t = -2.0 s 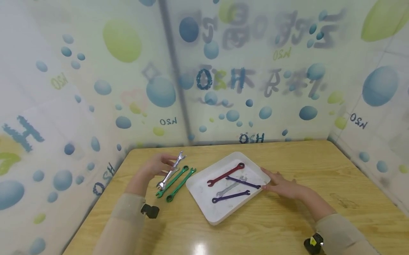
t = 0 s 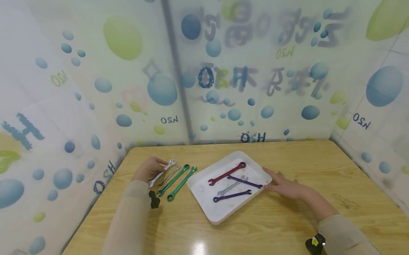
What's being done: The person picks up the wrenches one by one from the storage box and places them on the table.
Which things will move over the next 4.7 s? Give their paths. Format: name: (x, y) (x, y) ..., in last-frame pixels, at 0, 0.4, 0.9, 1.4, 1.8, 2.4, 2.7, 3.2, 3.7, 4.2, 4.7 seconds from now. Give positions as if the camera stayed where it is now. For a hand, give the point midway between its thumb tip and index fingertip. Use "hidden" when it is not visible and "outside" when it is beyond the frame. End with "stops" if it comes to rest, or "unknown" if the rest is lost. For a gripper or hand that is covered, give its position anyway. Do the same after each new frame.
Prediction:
left hand: (162, 169) (162, 169) (161, 170) (161, 168) (165, 163) (179, 161) (186, 161) (199, 159) (214, 160) (223, 160) (234, 166)

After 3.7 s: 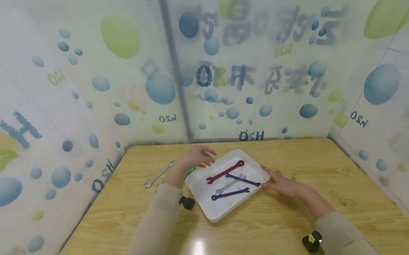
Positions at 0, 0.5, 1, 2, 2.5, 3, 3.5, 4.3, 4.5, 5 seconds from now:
purple wrench: (242, 180) (242, 180) (242, 180) (242, 180) (244, 181) (241, 179) (242, 173) (234, 160) (229, 161) (216, 159)
left hand: (212, 158) (222, 158) (232, 164) (229, 173) (229, 178) (230, 180) (231, 176) (223, 165) (219, 166) (205, 165)

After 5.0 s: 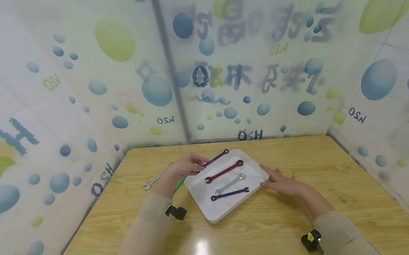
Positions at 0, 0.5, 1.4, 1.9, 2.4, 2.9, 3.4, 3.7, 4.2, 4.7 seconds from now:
purple wrench: (214, 159) (197, 159) (164, 161) (156, 166) (155, 169) (154, 170) stops
left hand: (203, 166) (186, 166) (156, 167) (149, 171) (147, 173) (145, 175) (144, 176) (144, 176) (148, 171) (160, 164)

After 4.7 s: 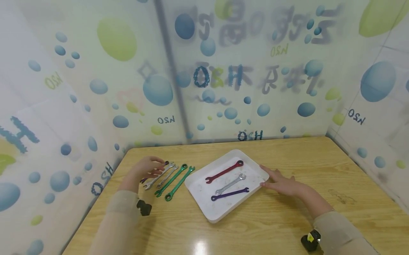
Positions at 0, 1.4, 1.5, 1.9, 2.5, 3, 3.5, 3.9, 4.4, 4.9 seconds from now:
left hand: (161, 164) (206, 164) (209, 165) (218, 165) (228, 161) (232, 169) (234, 185) (232, 190) stops

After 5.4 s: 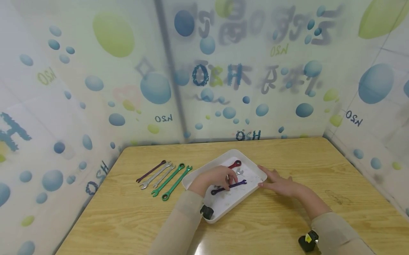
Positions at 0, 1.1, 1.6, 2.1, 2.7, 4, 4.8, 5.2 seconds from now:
purple wrench: (229, 187) (231, 185) (232, 181) (225, 177) (200, 173) (156, 165) (148, 165) (148, 167)
left hand: (230, 187) (231, 183) (232, 179) (225, 174) (199, 169) (154, 162) (147, 164) (147, 165)

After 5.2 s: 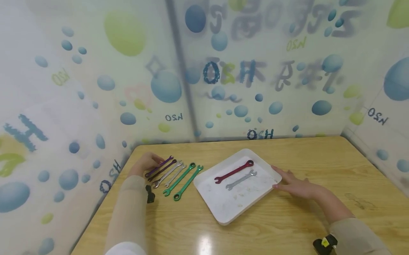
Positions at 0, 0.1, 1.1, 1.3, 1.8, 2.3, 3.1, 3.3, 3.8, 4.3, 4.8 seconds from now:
left hand: (157, 165) (157, 165) (156, 162) (157, 161) (165, 158) (178, 157) (204, 158) (210, 158) (227, 161) (236, 164) (237, 165)

